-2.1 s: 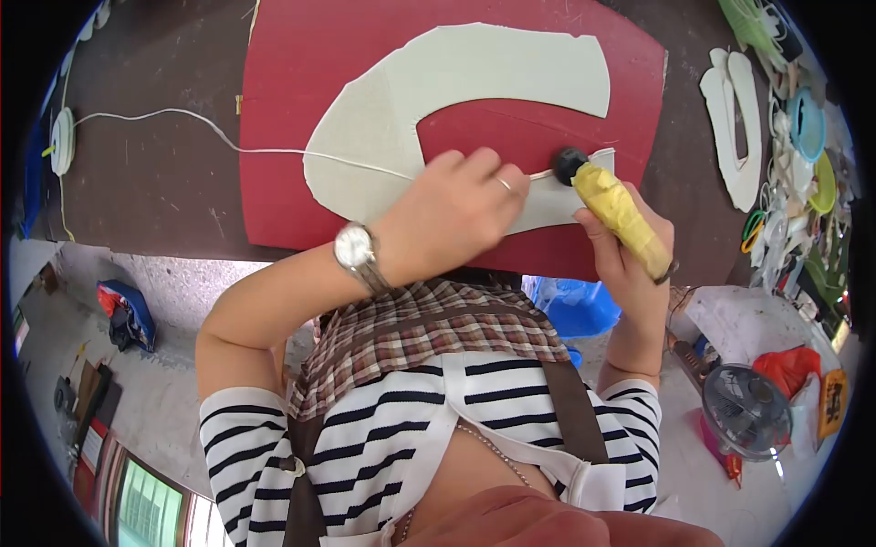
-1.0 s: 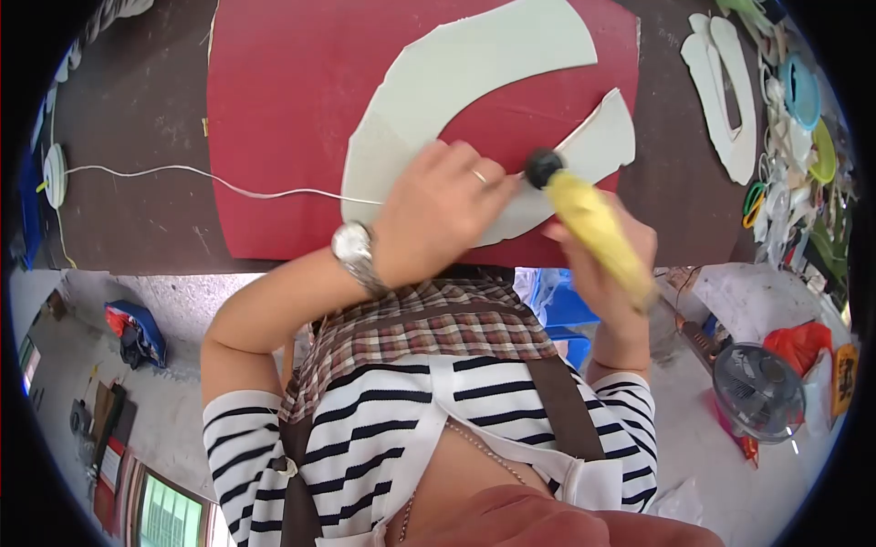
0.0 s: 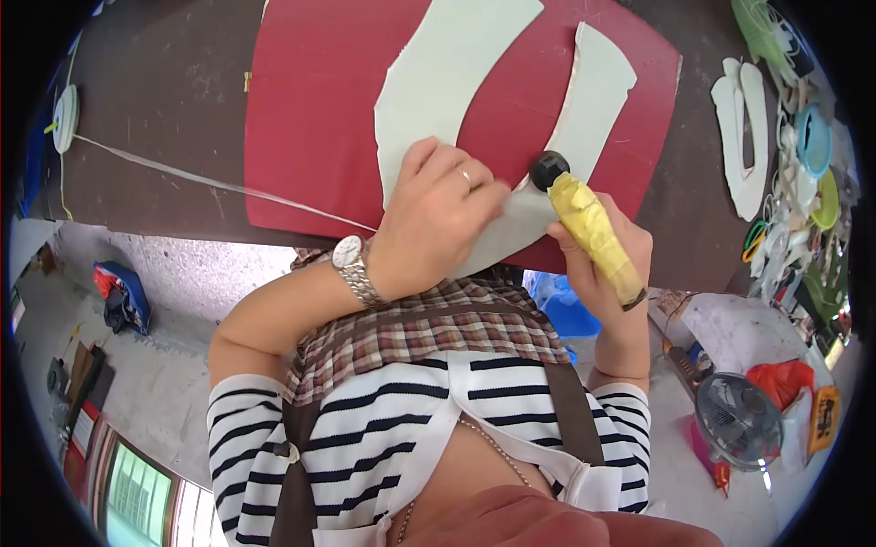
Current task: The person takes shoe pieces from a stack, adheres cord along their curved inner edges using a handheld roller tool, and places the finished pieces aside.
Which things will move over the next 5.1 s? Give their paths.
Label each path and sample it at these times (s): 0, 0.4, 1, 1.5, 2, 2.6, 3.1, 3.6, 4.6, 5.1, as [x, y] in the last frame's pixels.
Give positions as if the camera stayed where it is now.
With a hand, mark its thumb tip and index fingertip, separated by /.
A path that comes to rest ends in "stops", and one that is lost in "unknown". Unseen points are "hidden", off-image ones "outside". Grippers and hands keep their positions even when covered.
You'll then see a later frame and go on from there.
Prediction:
hammer with yellow-taped head: [591, 230] [653, 240] [600, 260] [577, 268] [629, 280] [625, 278] [573, 279] [554, 294] [669, 192] [671, 227]
white U-shaped shoe piece: [438, 205] [505, 211] [539, 239] [518, 247] [532, 242] [537, 243] [518, 260] [506, 264] [649, 129] [679, 153]
thin white cord: [226, 186] [267, 134] [283, 132] [259, 130] [255, 133] [260, 134] [246, 142] [245, 141] [277, 49] [316, 98]
left hand: [484, 211]/[505, 176] [525, 203]/[543, 191] [524, 211]/[550, 187] [494, 222]/[520, 196] [497, 219]/[506, 210] [495, 225]/[522, 205] [488, 235]/[506, 225] [449, 254]/[477, 234] [560, 172]/[592, 155] [591, 200]/[608, 185]
right hand: [544, 222]/[569, 203] [609, 236]/[624, 212] [578, 260]/[599, 231] [552, 267]/[579, 239] [562, 269]/[589, 246] [560, 261]/[592, 234] [532, 277]/[563, 252] [522, 304]/[543, 267] [647, 182]/[657, 168] [658, 213]/[668, 202]

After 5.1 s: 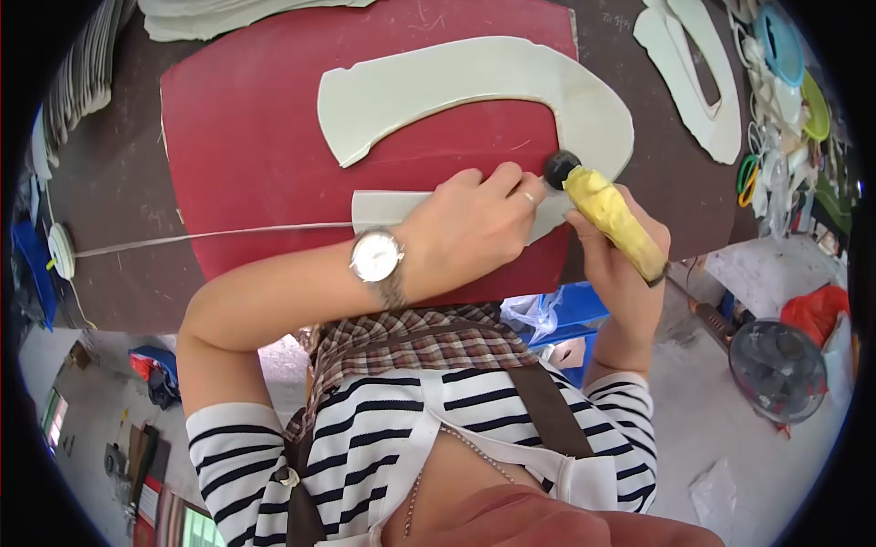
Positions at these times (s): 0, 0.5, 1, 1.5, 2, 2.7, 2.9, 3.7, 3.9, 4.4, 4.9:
hammer with yellow-taped head: [610, 219] [598, 225] [589, 243] [584, 247] [489, 261] [671, 195] [687, 173] [687, 173] [687, 173] [685, 172] [674, 222]
white U-shaped shoe piece: [595, 130] [589, 134] [605, 130] [586, 109] [560, 106] [576, 107] [620, 118] [617, 127] [729, 120] [718, 128] [718, 128]
thin white cord: [216, 234] [204, 232] [226, 229] [201, 233] [177, 243] [182, 244] [184, 243] hidden [54, 149] [62, 148] [143, 245]
left hand: [502, 222]/[518, 198] [467, 209]/[502, 187] [460, 236]/[493, 204] [423, 244]/[448, 212] [369, 258]/[385, 226] [356, 234]/[378, 219] [414, 206]/[438, 192] unknown
right hand: [578, 216]/[591, 197] [562, 225]/[569, 208] [547, 251]/[566, 217] [503, 257]/[518, 223] [459, 280]/[448, 234] [652, 190]/[671, 178] [612, 206]/[621, 187] [586, 70]/[628, 60] [745, 82]/[768, 107] [672, 180]/[693, 186] [632, 225]/[637, 191]

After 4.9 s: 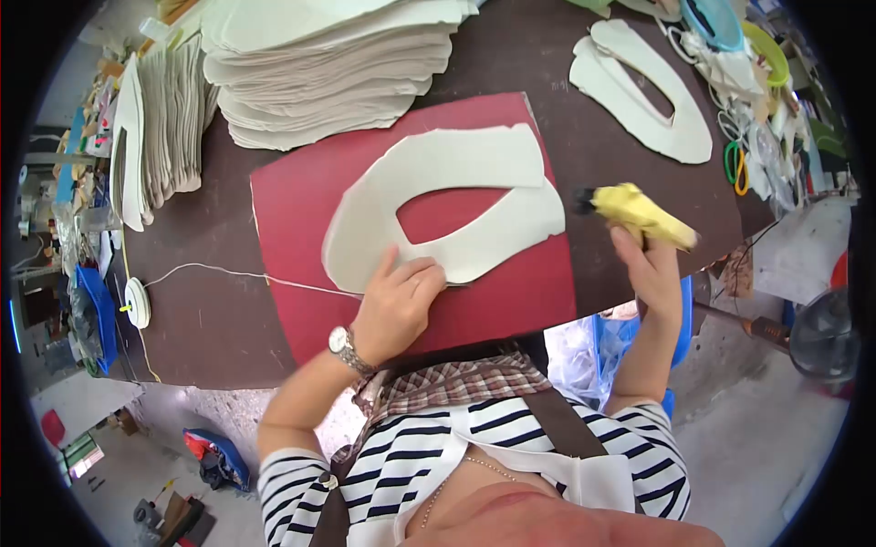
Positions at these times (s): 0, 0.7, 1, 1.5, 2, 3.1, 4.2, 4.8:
hammer with yellow-taped head: [641, 216] [564, 188] [551, 184] [529, 236] [499, 282] [532, 274] [532, 300] [531, 296]
white U-shaped shoe piece: [364, 232] [353, 242] [355, 258] [346, 274] [346, 299] [397, 274] [381, 287] [377, 290]
thin white cord: [246, 273] [301, 273] [299, 280] [289, 299] [279, 316] [291, 299] [289, 299] [284, 297]
left hand: [432, 284]/[440, 278] [503, 205]/[499, 196] [485, 244]/[493, 216] [472, 271]/[480, 239] [451, 308]/[457, 281] [470, 303]/[482, 283] [467, 281]/[455, 275] [459, 287]/[462, 269]
right hand: [608, 233]/[607, 208] [539, 201]/[545, 182] [521, 200]/[535, 184] [516, 253]/[514, 221] [480, 296]/[483, 272] [503, 291]/[515, 269] [503, 310]/[520, 294] [500, 306]/[517, 289]

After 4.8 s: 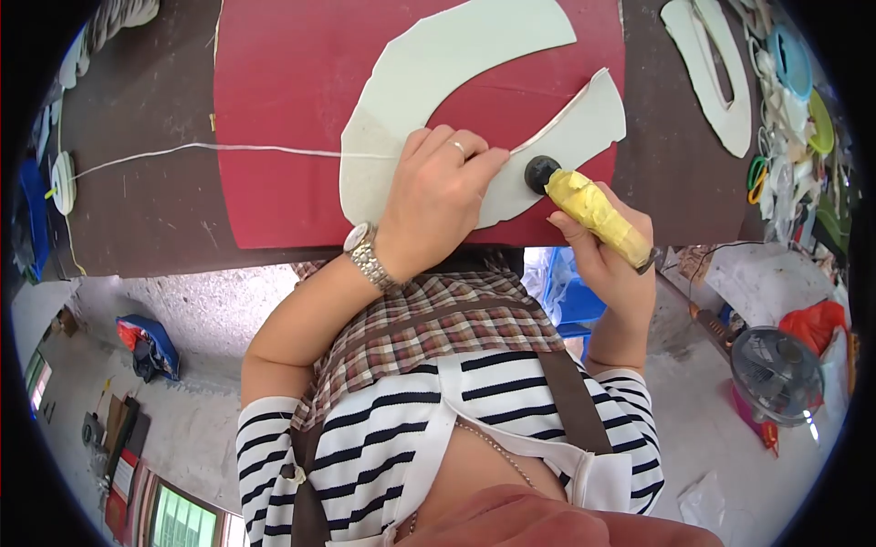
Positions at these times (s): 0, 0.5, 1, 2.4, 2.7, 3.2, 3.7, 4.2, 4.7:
hammer with yellow-taped head: [594, 213] [583, 207] [569, 206] [658, 182] [599, 198] [594, 215] [574, 229] [557, 237] [552, 257]
white U-shaped shoe piece: [381, 148] [382, 141] [377, 147] [491, 190] [509, 200] [513, 214] [507, 212] [492, 221] [471, 223]
thin white cord: [233, 146] [238, 150] [221, 148] [235, 169] [262, 130] [249, 152] [235, 153] [222, 155] [182, 153]
left hand: [487, 170]/[503, 149] [468, 191]/[496, 165] [442, 190]/[472, 157] [512, 185]/[538, 161] [499, 188]/[523, 162] [491, 191]/[512, 169] [477, 204]/[490, 179] [456, 197]/[470, 189] [403, 212]/[429, 190]
right hand: [547, 212]/[569, 197] [535, 208]/[557, 185] [519, 216]/[548, 192] [583, 187]/[599, 165] [576, 199]/[590, 168] [559, 222]/[576, 193] [535, 234]/[554, 200] [521, 253]/[533, 209] [504, 280]/[515, 227]

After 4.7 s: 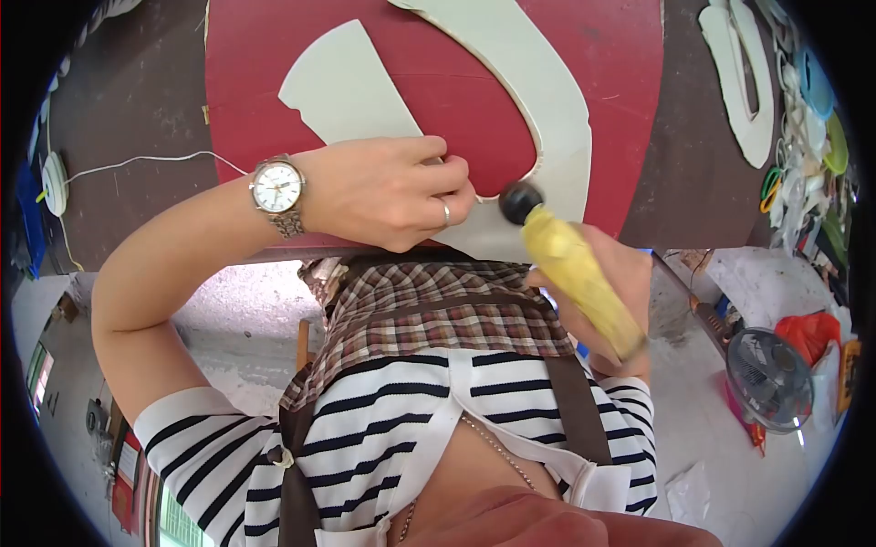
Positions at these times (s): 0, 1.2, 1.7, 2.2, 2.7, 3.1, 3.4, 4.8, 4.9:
hammer with yellow-taped head: [575, 273] [718, 242] [701, 240] [783, 275] [669, 228] [651, 232] [621, 222] [629, 217] [659, 207]
white U-shaped shoe piece: [493, 230] [658, 115] [655, 109] [694, 119] [682, 126] [677, 112] [672, 106] [674, 132] [673, 126]
thin white cord: [171, 157] [380, 116] [406, 254] [302, 152] [242, 160] [227, 163] [211, 165] [238, 144] [237, 132]
left hand: [420, 214]/[450, 193] [562, 159]/[599, 152] [552, 145]/[580, 146] [579, 177]/[616, 162] [533, 180]/[572, 157] [507, 193]/[546, 161] [482, 189]/[521, 157] [487, 181]/[523, 151] [474, 192]/[513, 166]
right hand: [524, 292]/[540, 240] [634, 212]/[657, 194] [617, 211]/[640, 208] [704, 209]/[716, 199] [609, 218]/[630, 198] [579, 220]/[608, 193] [570, 216]/[588, 193] [578, 218]/[595, 181] [583, 216]/[608, 176]

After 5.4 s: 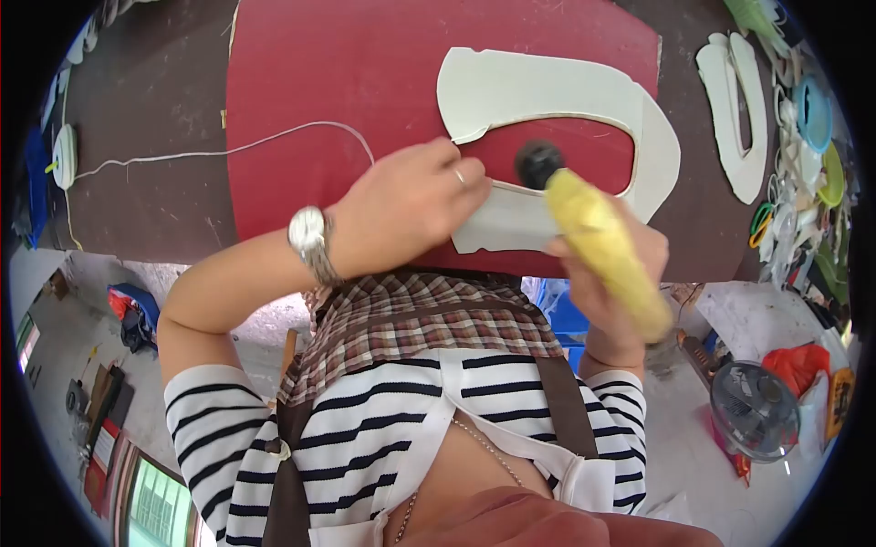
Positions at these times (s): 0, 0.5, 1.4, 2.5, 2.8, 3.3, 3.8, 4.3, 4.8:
hammer with yellow-taped head: [600, 243] [711, 223] [754, 222] [727, 227] [715, 236] [696, 224] [703, 168] [667, 183] [645, 211]
white U-shaped shoe piece: [657, 160] [659, 165] [667, 199] [752, 176] stops
white U-shaped shoe piece: hidden hidden hidden hidden [424, 50] [406, 65] [407, 82] [388, 98] [376, 149]
thin white cord: [233, 150] [226, 151] [169, 79] hidden [181, 97] [300, 87] [303, 99] [277, 103] [237, 153]
left hand: [446, 208]/[477, 189] [436, 181]/[470, 175] [521, 19]/[542, 13] unknown
right hand: [535, 247]/[555, 194] [691, 210]/[702, 201] [659, 111]/[684, 100] [707, 221]/[704, 220] [674, 229]/[677, 205] [657, 211]/[670, 190] [661, 154]/[666, 141] [623, 188]/[646, 159] [594, 193]/[608, 182]

